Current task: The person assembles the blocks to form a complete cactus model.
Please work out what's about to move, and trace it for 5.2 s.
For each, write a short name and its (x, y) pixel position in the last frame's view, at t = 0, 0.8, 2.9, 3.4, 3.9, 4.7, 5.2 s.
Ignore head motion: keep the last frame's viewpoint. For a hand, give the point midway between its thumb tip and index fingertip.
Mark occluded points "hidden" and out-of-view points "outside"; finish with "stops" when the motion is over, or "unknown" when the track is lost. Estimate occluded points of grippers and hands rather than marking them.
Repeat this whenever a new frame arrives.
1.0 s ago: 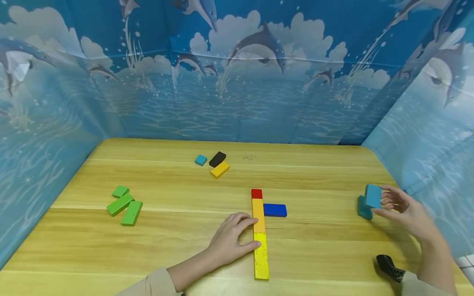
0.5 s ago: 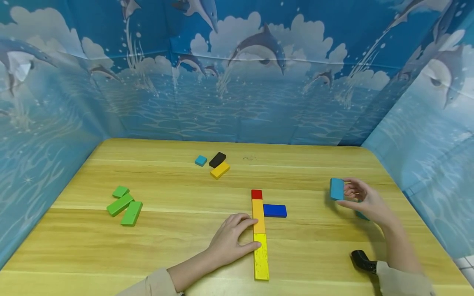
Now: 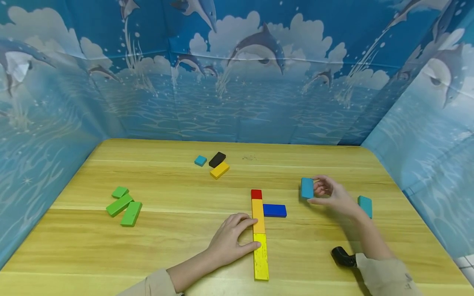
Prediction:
light blue rectangular block: (307, 188) (286, 192) (281, 195) stops
right hand: (317, 189) (296, 192) (292, 192) (291, 193) (291, 192) (335, 180) (366, 190)

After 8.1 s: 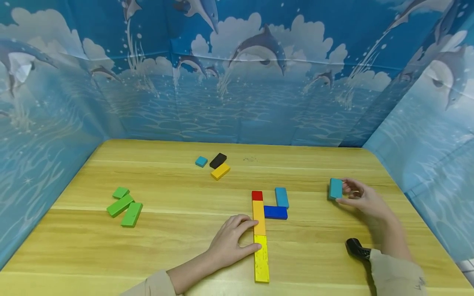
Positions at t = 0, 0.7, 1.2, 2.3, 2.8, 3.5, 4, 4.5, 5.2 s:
teal rectangular block: (336, 189) (306, 178) (289, 176) (280, 176) stops
right hand: (346, 189) (315, 177) (299, 175) (290, 174) (290, 174) (289, 175) (288, 176) (289, 174) (289, 185)

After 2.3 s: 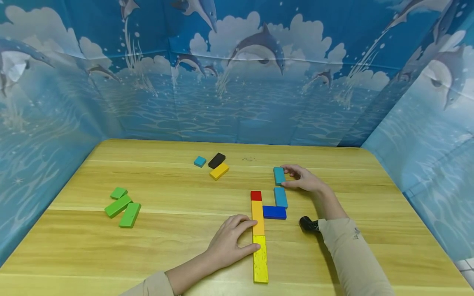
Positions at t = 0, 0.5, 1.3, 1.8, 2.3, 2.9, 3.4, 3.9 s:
right hand: (289, 174) (289, 173) (288, 175) (287, 175) (288, 174) (288, 184) stops

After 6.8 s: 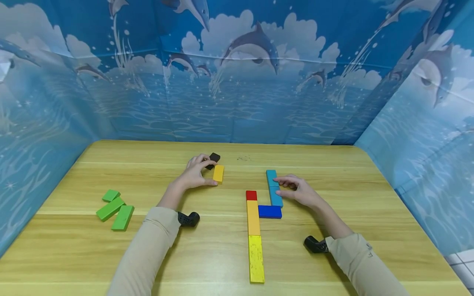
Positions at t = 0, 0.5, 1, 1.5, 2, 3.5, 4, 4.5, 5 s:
short golden yellow block: (218, 173) (224, 171) (239, 171) (246, 174) (248, 175) (250, 181) stops
left hand: (225, 174) (231, 170) (247, 171) (253, 175) (255, 174) (256, 179) (256, 179) (254, 174) (228, 159)

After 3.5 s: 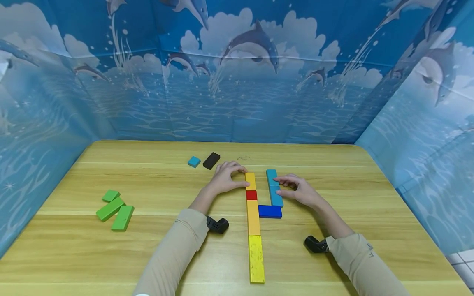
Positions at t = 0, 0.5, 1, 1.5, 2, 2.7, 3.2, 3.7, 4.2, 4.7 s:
black rectangular block: (212, 160) (212, 160) (212, 160) (212, 160) (212, 161) (216, 164) (216, 164) (216, 165) (216, 168) (220, 167)
left hand: (256, 178) (256, 179) (254, 174) (227, 158) (220, 160) (223, 165) (224, 163) (224, 166) (223, 167) (227, 168)

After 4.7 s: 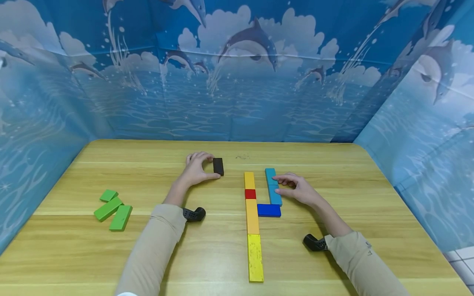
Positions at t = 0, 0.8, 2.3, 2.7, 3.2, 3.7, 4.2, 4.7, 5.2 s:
black rectangular block: (218, 166) (236, 162) (246, 163) stops
left hand: (225, 167) (243, 163) (252, 160) (253, 160) (253, 160) (253, 160) (252, 160) (236, 155) (211, 155)

